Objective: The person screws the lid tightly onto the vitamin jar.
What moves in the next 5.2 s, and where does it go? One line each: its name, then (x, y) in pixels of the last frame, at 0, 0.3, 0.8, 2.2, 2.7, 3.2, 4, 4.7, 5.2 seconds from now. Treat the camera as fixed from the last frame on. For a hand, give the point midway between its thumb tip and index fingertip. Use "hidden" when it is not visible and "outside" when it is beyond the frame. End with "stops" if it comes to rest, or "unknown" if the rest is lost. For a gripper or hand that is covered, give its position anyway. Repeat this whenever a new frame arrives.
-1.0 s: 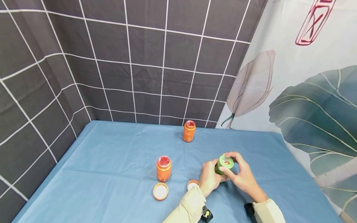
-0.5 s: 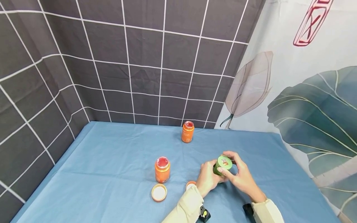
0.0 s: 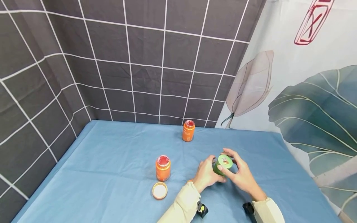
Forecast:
orange vitamin jar: (189, 131) (189, 131) (189, 131) (189, 131) (189, 130) (189, 130) (190, 134) (192, 143) (193, 152)
gray-topped jar lid: (193, 186) (193, 186) (193, 186) (200, 190) (201, 195) (203, 197) (210, 193) (208, 173) (205, 157)
left hand: (224, 170) (214, 163) (194, 141) (190, 132) (190, 129) (191, 128) (192, 134) (195, 144) (198, 153)
right hand: (225, 159) (225, 158) (215, 171) (201, 193) (200, 200) (202, 203) (207, 199) (205, 175) (202, 158)

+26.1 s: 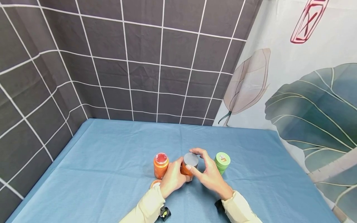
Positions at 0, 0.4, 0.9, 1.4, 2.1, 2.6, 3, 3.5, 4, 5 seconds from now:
orange jar lid with white lining: (156, 184) (156, 184) (156, 184) (156, 184) (156, 184) (156, 184) (156, 184) (156, 184) (158, 186) (161, 189)
left hand: (192, 171) (193, 171) (193, 170) (193, 171) (191, 168) (189, 163) (178, 160) (152, 151) (163, 159) (167, 164)
right hand: (192, 160) (192, 161) (191, 160) (191, 161) (190, 161) (187, 159) (186, 165) (162, 186) (153, 199) (158, 201)

